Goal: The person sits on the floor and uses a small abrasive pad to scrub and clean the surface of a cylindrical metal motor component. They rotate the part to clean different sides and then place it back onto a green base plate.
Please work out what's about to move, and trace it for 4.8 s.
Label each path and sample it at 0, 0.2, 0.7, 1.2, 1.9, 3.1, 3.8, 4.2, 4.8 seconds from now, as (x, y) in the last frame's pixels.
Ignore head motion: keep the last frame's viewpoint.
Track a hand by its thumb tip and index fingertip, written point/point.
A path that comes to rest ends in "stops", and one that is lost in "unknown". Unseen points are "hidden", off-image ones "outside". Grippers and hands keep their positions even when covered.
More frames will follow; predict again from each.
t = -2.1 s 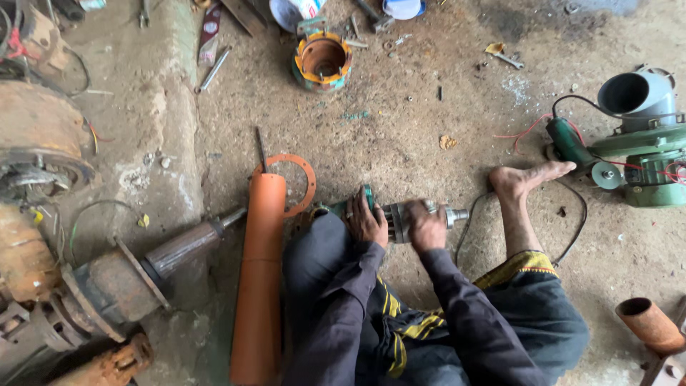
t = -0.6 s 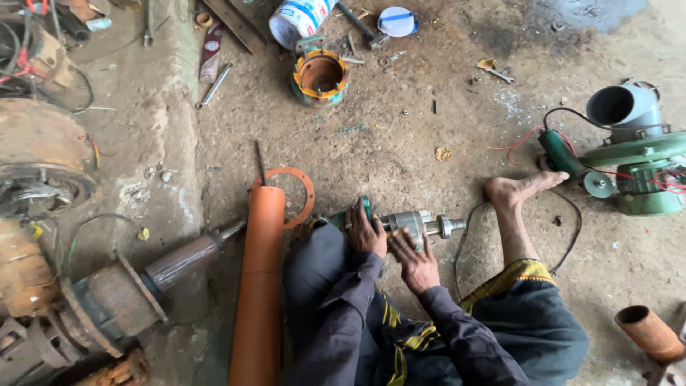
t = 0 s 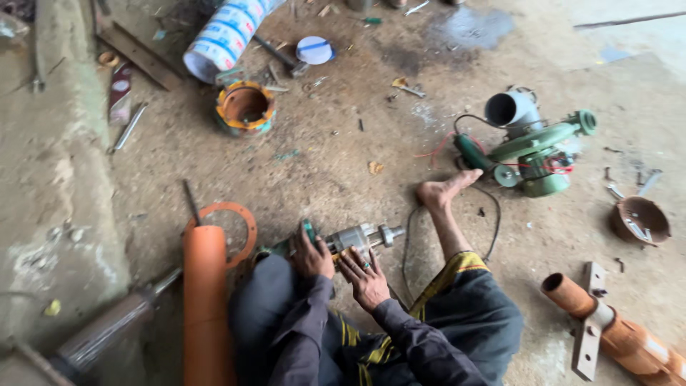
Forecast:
small sandpaper piece: (342, 255) (345, 248) (355, 246) (343, 259) (344, 273) (372, 309) (378, 329) (373, 328) (365, 327)
left hand: (319, 235)/(301, 220) (317, 237)/(300, 221) (315, 237)/(298, 222) (316, 236)/(299, 222) (318, 239)/(300, 224) (370, 307)/(365, 309) (377, 324)/(369, 326) (369, 324)/(364, 328) (357, 323)/(354, 320)
right hand: (355, 271)/(339, 254) (365, 269)/(346, 249) (363, 267)/(352, 246) (354, 276)/(336, 259) (350, 291)/(341, 277) (382, 321)/(382, 306) (405, 299)/(390, 309) (411, 321)/(409, 317) (434, 327)/(423, 323)

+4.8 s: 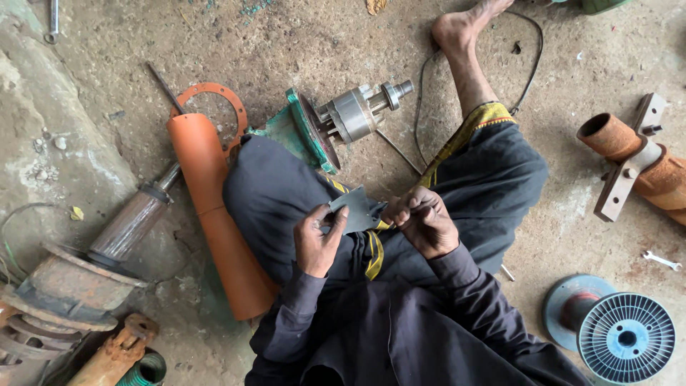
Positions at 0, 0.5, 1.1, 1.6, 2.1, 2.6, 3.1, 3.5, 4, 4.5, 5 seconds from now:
small sandpaper piece: (355, 211) (353, 213) (356, 213) (362, 218) (356, 221) (348, 224) (347, 232) (348, 231) (363, 218) stops
left hand: (346, 209)/(344, 205) (347, 211)/(345, 208) (352, 211)/(349, 213) (355, 216)/(352, 215) (351, 218)/(344, 220) (341, 214)/(345, 207) (344, 221)/(354, 207) (342, 218)/(338, 203) (353, 225)/(352, 215) (358, 245)/(366, 234) (358, 248)/(366, 237)
right hand: (428, 212)/(416, 208) (414, 199)/(404, 198) (392, 193)/(385, 190) (379, 188)/(372, 190) (383, 186)/(379, 188) (375, 208)/(368, 191) (374, 227)/(364, 219) (399, 208)/(397, 195) (393, 206)/(387, 228) (386, 219)/(380, 231) (391, 219)/(385, 223)

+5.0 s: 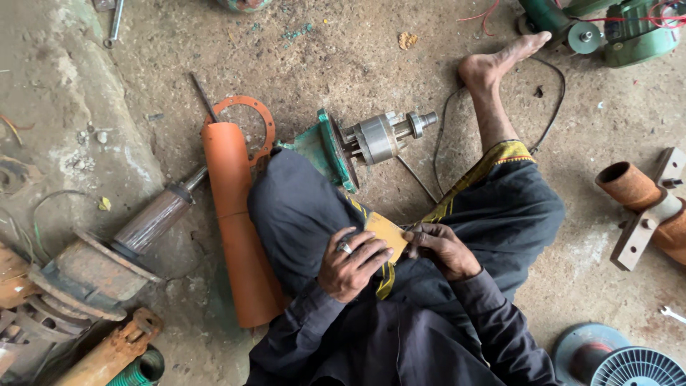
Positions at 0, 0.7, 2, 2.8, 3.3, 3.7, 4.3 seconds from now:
small sandpaper piece: (386, 236) (382, 243) (391, 241) (393, 248) (398, 255) (423, 161) (368, 128)
left hand: (380, 259)/(389, 249) (377, 255)/(385, 249) (380, 255)/(389, 252) (382, 258)/(390, 253) (397, 260)/(396, 245) (335, 147)/(317, 127) (343, 142)/(320, 121)
right hand: (413, 235)/(407, 239) (426, 223)/(430, 226) (410, 236)/(401, 248) (420, 222)/(440, 242) (394, 272)/(385, 253) (421, 162)/(416, 146) (357, 145)/(361, 123)

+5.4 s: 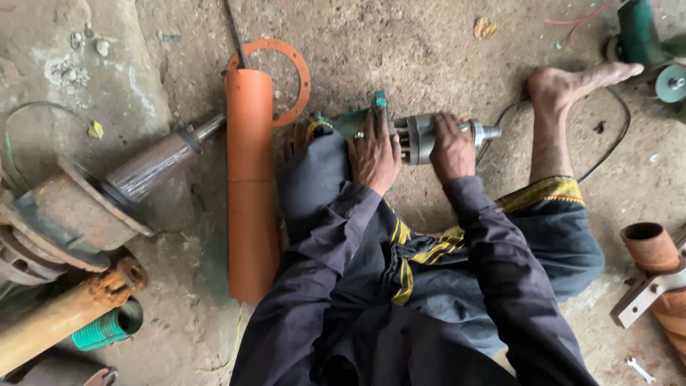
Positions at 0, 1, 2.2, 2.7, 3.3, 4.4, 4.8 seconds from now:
left hand: (397, 139)/(380, 106) (395, 140)/(379, 109) (399, 139)/(382, 105) (395, 141)/(380, 109) (393, 138)/(379, 107) (395, 134)/(376, 107) (394, 121)/(375, 96)
right hand: (435, 134)/(433, 114) (421, 137)/(425, 118) (431, 138)/(426, 121) (428, 138)/(425, 124) (418, 143)/(408, 127) (419, 140)/(408, 122) (419, 142)/(420, 122)

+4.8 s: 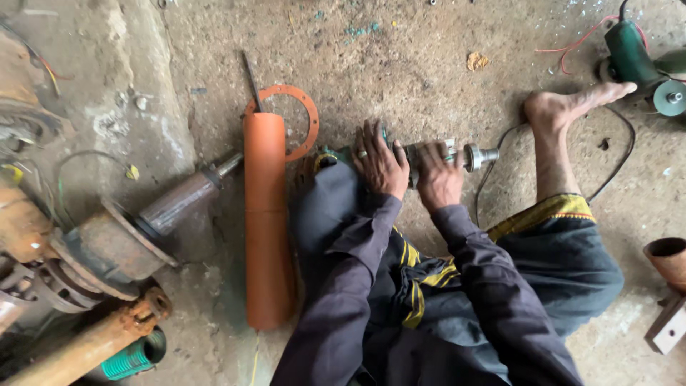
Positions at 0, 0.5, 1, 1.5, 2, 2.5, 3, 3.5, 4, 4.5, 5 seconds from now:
left hand: (397, 146)/(378, 125) (392, 143)/(387, 122) (393, 145)/(388, 124) (389, 139)/(386, 122) stops
right hand: (423, 165)/(423, 146) (423, 159)/(421, 143) (425, 165)/(424, 147) (393, 146)/(393, 141) (401, 149)/(397, 146) (420, 139)/(417, 138) (430, 142)/(423, 134) (429, 146)/(423, 138) (407, 130)/(409, 132) (403, 146)/(403, 149) (407, 147)/(406, 153)

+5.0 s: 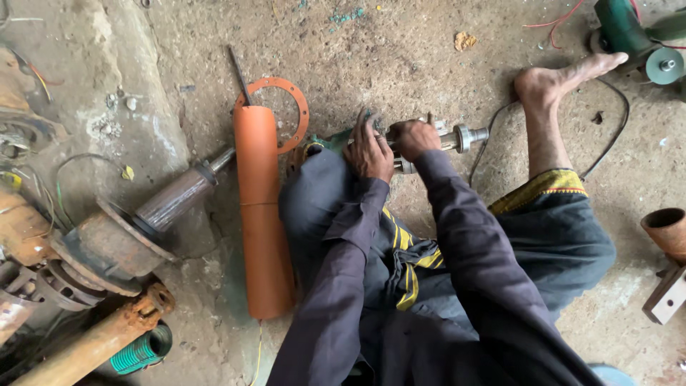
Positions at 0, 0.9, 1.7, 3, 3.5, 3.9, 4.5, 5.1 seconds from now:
right hand: (399, 139)/(400, 145) (410, 154)/(408, 137) (404, 132)/(406, 126) (403, 130)/(406, 137) (403, 136)/(401, 125) (401, 155)/(401, 137) (408, 163)/(402, 139) (421, 153)/(421, 135)

